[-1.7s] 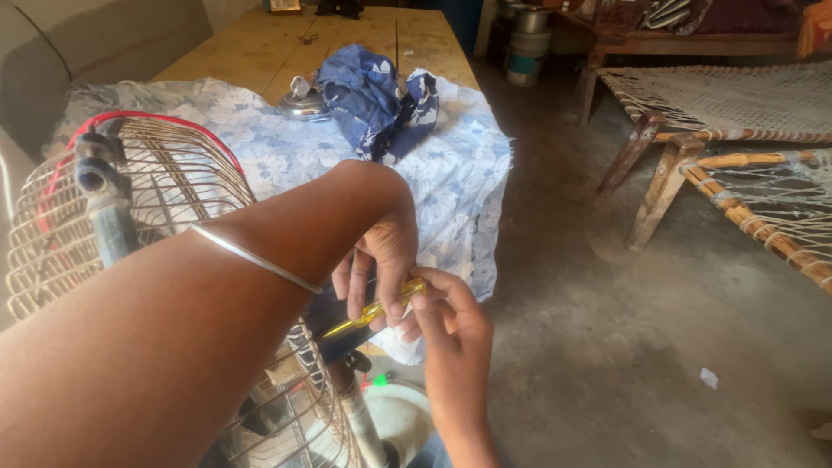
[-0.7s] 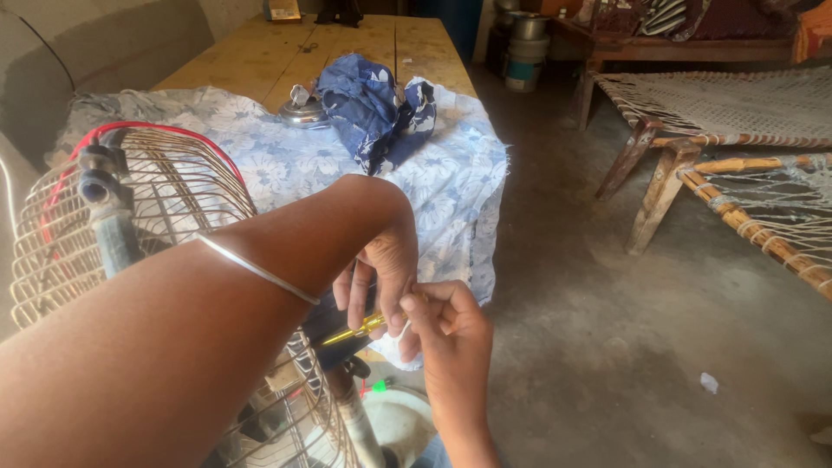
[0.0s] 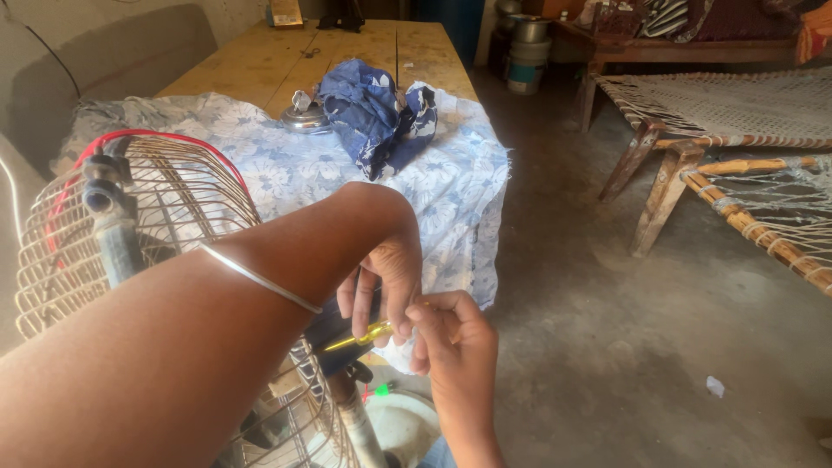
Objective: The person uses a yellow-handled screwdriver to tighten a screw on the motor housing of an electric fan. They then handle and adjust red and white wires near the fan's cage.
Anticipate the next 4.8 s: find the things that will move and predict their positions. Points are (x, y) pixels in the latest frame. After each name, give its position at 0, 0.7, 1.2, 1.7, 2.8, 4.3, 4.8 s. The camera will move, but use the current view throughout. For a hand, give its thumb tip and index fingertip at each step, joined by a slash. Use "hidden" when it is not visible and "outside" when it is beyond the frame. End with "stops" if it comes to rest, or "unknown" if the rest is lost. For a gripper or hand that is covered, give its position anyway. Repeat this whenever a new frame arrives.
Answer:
left hand: (396, 337)/(402, 342) (396, 335)/(401, 339) (391, 336)/(387, 341) (392, 336)/(380, 338) (390, 333)/(393, 335) (391, 339)/(394, 343) (391, 342)/(383, 343)

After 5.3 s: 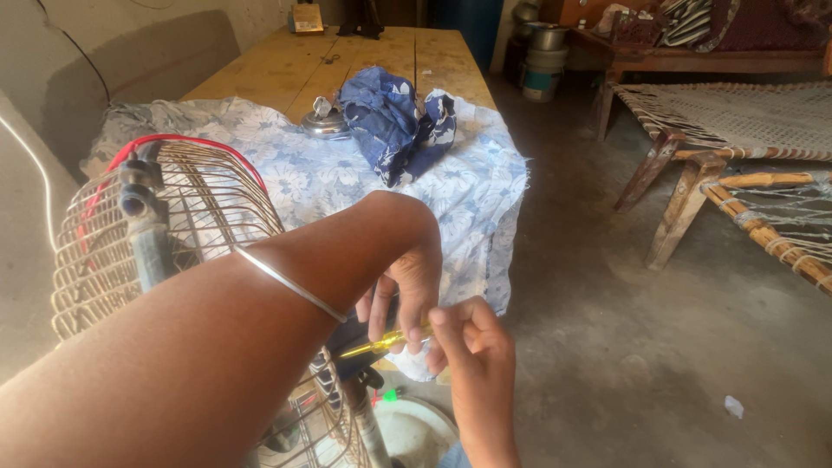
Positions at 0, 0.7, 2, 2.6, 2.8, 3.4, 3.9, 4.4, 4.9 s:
yellow-handled screwdriver: (391, 338) (393, 344) (399, 333) (449, 250) (422, 196) (332, 151) (370, 259) (321, 245) (330, 251)
electric fan with wire cage: (226, 333) (226, 333) (226, 333) (226, 333) (226, 333) (226, 333) (261, 293) (258, 305) (284, 296)
left hand: (406, 343)/(414, 346) (412, 350)/(412, 347) (413, 346)/(413, 344) (441, 280)/(443, 278) (401, 223)/(392, 219) (162, 133)/(168, 86) (102, 219)/(144, 190) (108, 242)/(145, 216) (169, 314)/(123, 299)
right hand: (437, 311)/(433, 328) (438, 312)/(438, 331) (436, 315)/(433, 320) (486, 232)/(485, 231) (478, 150)/(471, 154) (304, 153)/(306, 153) (326, 171)/(335, 189) (290, 212)/(279, 230) (305, 208)/(314, 237)

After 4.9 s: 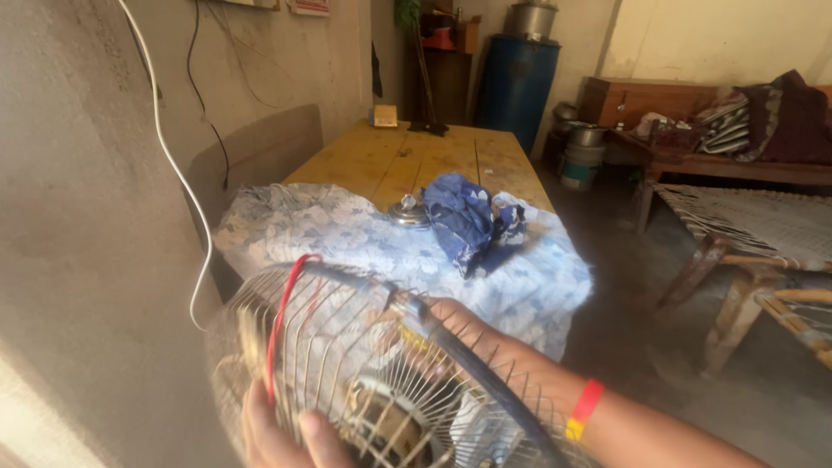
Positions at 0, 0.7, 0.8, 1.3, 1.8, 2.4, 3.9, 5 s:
yellow-handled screwdriver: (422, 348) (424, 345) (434, 340) (413, 275) (407, 244) (395, 237) (416, 243) (416, 243)
red wire: (296, 269) (296, 269) (296, 269) (293, 303) hidden hidden hidden (284, 294)
left hand: (299, 412)/(252, 390) (264, 398)/(220, 360) (276, 380)/(252, 356) (257, 371)/(246, 365) (364, 272)/(356, 271) (382, 272)/(378, 254) (335, 241)/(324, 247) (346, 226)/(350, 242)
right hand: (405, 309)/(405, 332) (377, 297)/(369, 316) (383, 303)/(377, 313) (398, 273)/(391, 258) (401, 231)/(394, 220) (400, 242)/(378, 232) (319, 290)/(308, 271) (379, 226)/(370, 235)

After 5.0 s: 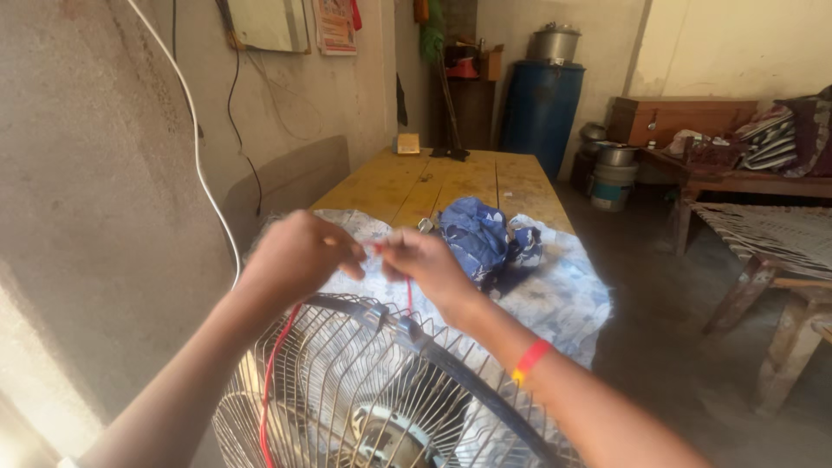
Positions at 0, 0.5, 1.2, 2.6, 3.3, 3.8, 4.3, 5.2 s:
red wire: (296, 312) (270, 337) (302, 292) (284, 448) (331, 375) (323, 421) (317, 424) (324, 342)
left hand: (352, 250)/(355, 264) (361, 277)/(368, 289) (297, 250)/(311, 258) (348, 306)/(352, 293) (355, 312)/(357, 305) (353, 326)/(357, 302) (370, 295)/(371, 289) (401, 307)/(385, 313)
right hand: (384, 250)/(376, 258) (386, 334)/(377, 330) (400, 347)/(392, 336) (374, 298)/(370, 302) (373, 299)/(371, 313) (380, 294)/(384, 315) (397, 304)/(395, 293) (398, 344)/(392, 345)

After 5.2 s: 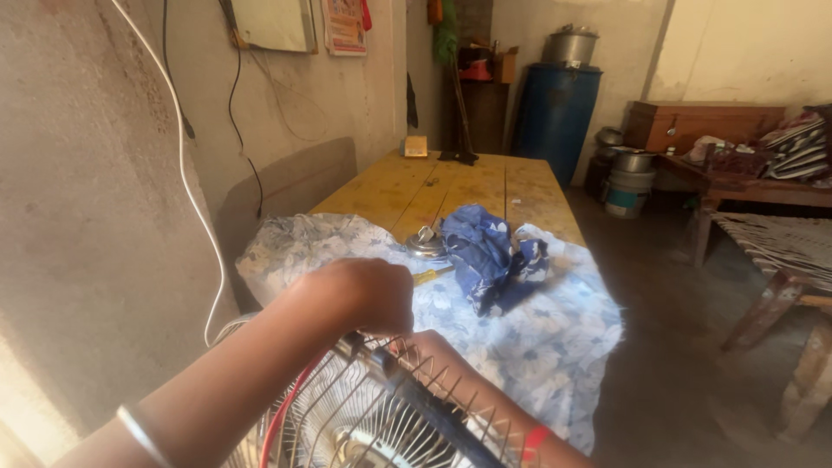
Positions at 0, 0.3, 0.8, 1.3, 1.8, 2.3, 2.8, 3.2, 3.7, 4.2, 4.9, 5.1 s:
red wire: (309, 368) (262, 448) (321, 403) (384, 357) (394, 368) (388, 373) (388, 373) (388, 373) (388, 373) (388, 373) (314, 394) (306, 392)
red wire with green clip: hidden hidden hidden hidden hidden hidden outside outside (549, 429) (525, 386) (451, 322) (407, 360)
left hand: (393, 331)/(377, 336) (419, 345)/(391, 343) (422, 350)/(399, 357) (398, 384)/(409, 394) (381, 377)/(401, 402) (456, 397)/(451, 400) (456, 389)/(451, 393) (471, 388)/(467, 386) (536, 461)/(539, 438) (529, 391)/(510, 399) (432, 332)/(428, 324) (400, 334)/(406, 320)
right hand: (395, 362)/(389, 362) (396, 376)/(394, 370) (413, 373)/(396, 384) (424, 401)/(412, 404) (433, 429)/(416, 424) (434, 445)/(428, 457) outside outside (571, 407)/(566, 395) (536, 379)/(523, 357) (443, 351)/(424, 336) (404, 362)/(392, 343)

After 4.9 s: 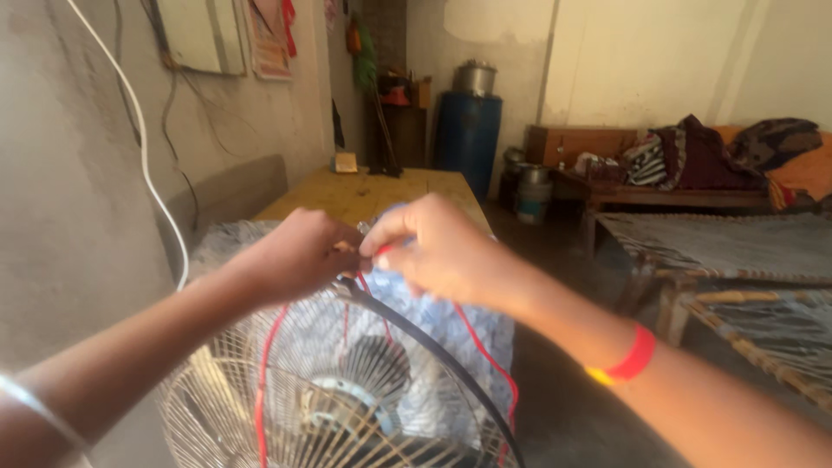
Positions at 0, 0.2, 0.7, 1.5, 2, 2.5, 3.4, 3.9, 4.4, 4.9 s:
red wire: (276, 328) (269, 326) (257, 338) (232, 393) (232, 393) (232, 393) (232, 393) (232, 393) (232, 393) (276, 317)
red wire with green clip: (385, 250) (353, 278) (342, 248) (263, 311) (244, 310) (273, 307) (288, 302) (289, 304) stops
left hand: (371, 263)/(367, 261) (347, 265)/(351, 259) (336, 258)/(332, 259) (303, 277)/(312, 270) (287, 297)/(298, 268) (277, 272)/(275, 285) (277, 265)/(271, 294) (283, 274)/(282, 312) (268, 292)/(270, 331) (262, 362)/(272, 393)
right hand: (380, 261)/(365, 257) (352, 265)/(342, 261) (352, 258)/(332, 231) (338, 272)/(323, 258) (320, 272)/(312, 265) (326, 281)/(303, 273) (316, 273)/(305, 271) (313, 271)/(299, 284) (314, 271)/(301, 285) (322, 254)/(312, 262)

